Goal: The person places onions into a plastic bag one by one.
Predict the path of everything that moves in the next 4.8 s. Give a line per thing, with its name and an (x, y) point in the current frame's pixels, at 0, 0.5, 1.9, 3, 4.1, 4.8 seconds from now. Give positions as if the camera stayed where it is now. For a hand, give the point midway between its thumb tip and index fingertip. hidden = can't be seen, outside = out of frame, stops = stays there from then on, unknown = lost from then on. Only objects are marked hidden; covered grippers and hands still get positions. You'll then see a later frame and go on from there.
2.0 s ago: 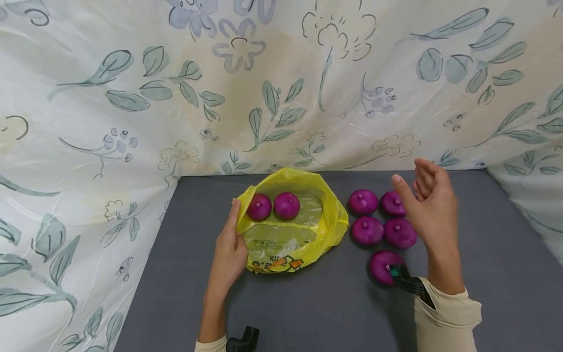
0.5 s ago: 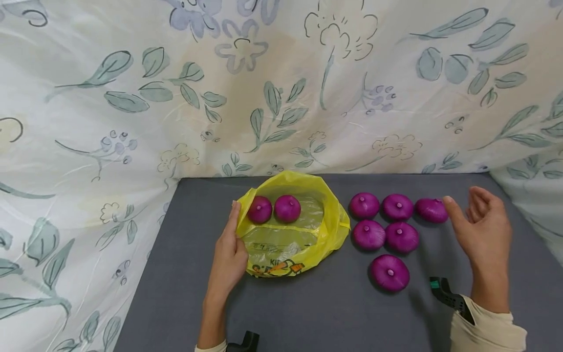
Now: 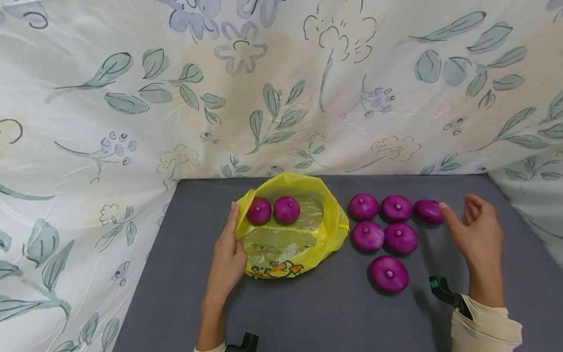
purple onion: (428, 211) (428, 211) (431, 211) (437, 205) (435, 197) (428, 194)
right hand: (462, 200) (455, 204) (440, 209) (445, 203) (443, 195) (434, 192)

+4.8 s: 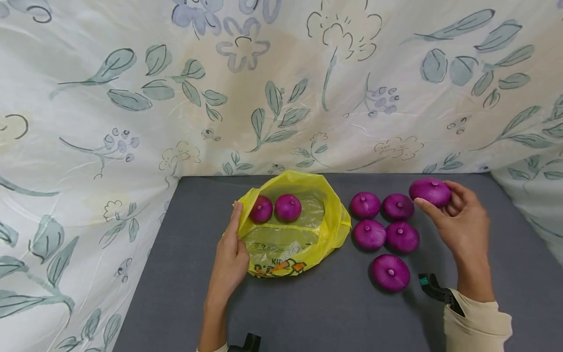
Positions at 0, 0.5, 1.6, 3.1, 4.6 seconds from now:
purple onion: (430, 193) (424, 191) (396, 188) (358, 190) (325, 198)
right hand: (437, 190) (431, 189) (402, 186) (362, 188) (329, 198)

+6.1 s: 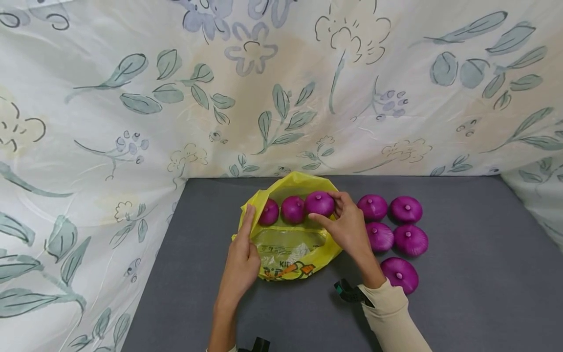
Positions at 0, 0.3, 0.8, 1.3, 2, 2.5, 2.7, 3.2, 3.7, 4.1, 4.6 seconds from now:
right hand: (322, 205) (322, 205) (320, 206) (322, 207) (320, 209) (321, 208) (320, 208) (327, 202) (345, 195) (377, 188) (443, 195)

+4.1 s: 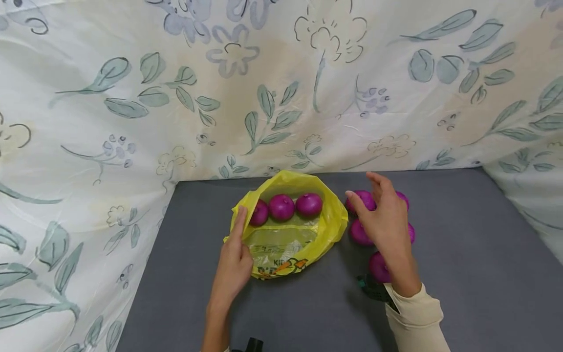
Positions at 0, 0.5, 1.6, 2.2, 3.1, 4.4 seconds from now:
purple onion: (381, 267) (381, 267) (381, 267) (381, 267) (385, 265) (378, 242)
right hand: (362, 184) (424, 189) (440, 235) (404, 258) (386, 265) (377, 241)

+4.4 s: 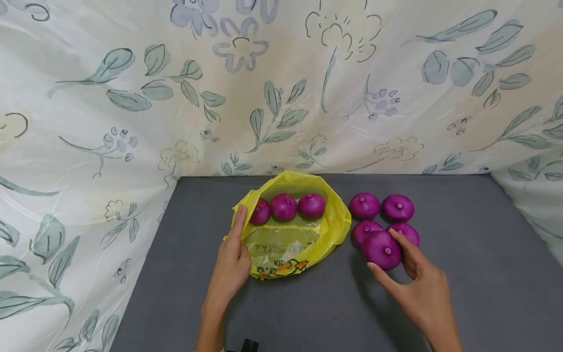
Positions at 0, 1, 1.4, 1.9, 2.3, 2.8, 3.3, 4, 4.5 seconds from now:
purple onion: (383, 249) (357, 213) (345, 213) (328, 211) (313, 211) (291, 217) (274, 221) (260, 226) (254, 228)
right hand: (381, 248) (358, 213) (346, 212) (330, 210) (313, 211) (290, 218) (273, 223) (259, 226) (252, 228)

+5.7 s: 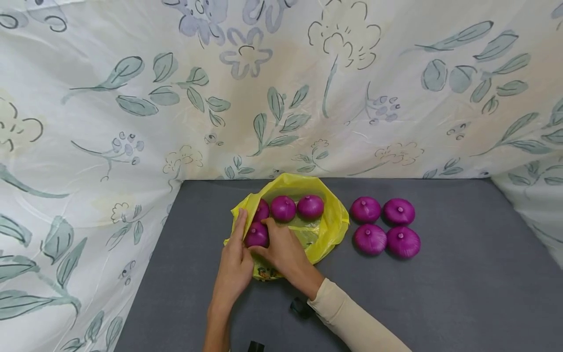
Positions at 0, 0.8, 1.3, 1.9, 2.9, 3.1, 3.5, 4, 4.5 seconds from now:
right hand: (258, 237) (273, 232) (309, 210) (375, 207) (445, 227) (442, 231) (424, 236) (408, 236) (406, 237)

